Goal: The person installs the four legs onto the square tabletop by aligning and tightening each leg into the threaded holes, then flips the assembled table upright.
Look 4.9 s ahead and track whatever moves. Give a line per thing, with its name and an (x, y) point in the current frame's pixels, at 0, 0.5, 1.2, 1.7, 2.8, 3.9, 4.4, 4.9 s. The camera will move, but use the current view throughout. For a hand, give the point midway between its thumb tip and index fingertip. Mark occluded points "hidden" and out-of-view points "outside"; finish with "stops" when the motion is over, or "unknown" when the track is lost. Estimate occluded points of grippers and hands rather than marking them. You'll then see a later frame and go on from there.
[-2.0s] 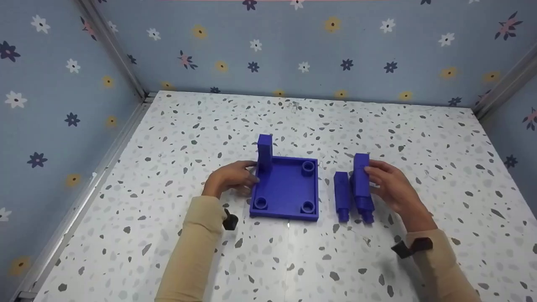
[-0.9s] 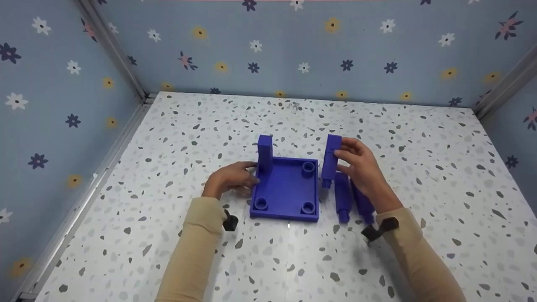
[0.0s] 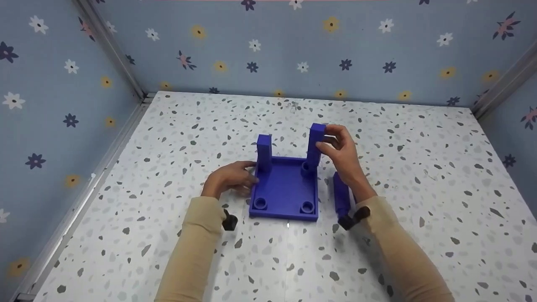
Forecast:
right hand: (314, 132) (308, 136) (312, 144) (315, 133) (310, 137) (309, 132) (308, 133) (308, 137)

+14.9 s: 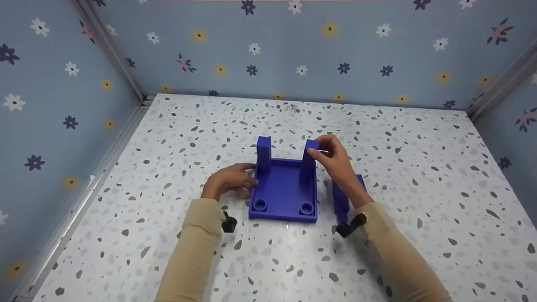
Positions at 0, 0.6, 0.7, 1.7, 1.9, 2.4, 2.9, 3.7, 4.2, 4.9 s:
right hand: (306, 142) (305, 138) (304, 138) (305, 141) (305, 142) (305, 142) (305, 142) (306, 141) (329, 144) (355, 159)

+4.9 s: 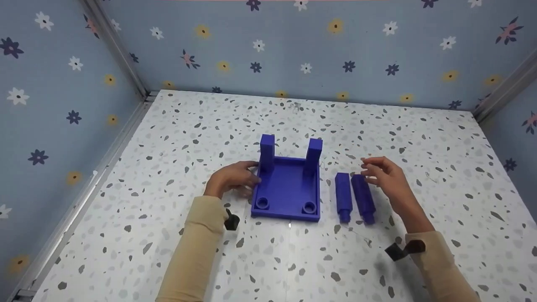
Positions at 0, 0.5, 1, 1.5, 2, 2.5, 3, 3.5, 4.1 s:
blue square table leg: (363, 198) (363, 198) (367, 200) (368, 200) (366, 198) (360, 192) (341, 188) (318, 178) (290, 174)
right hand: (359, 159) (362, 166) (355, 175) (356, 175) (360, 172) (354, 163) (342, 156) (320, 151) (291, 155)

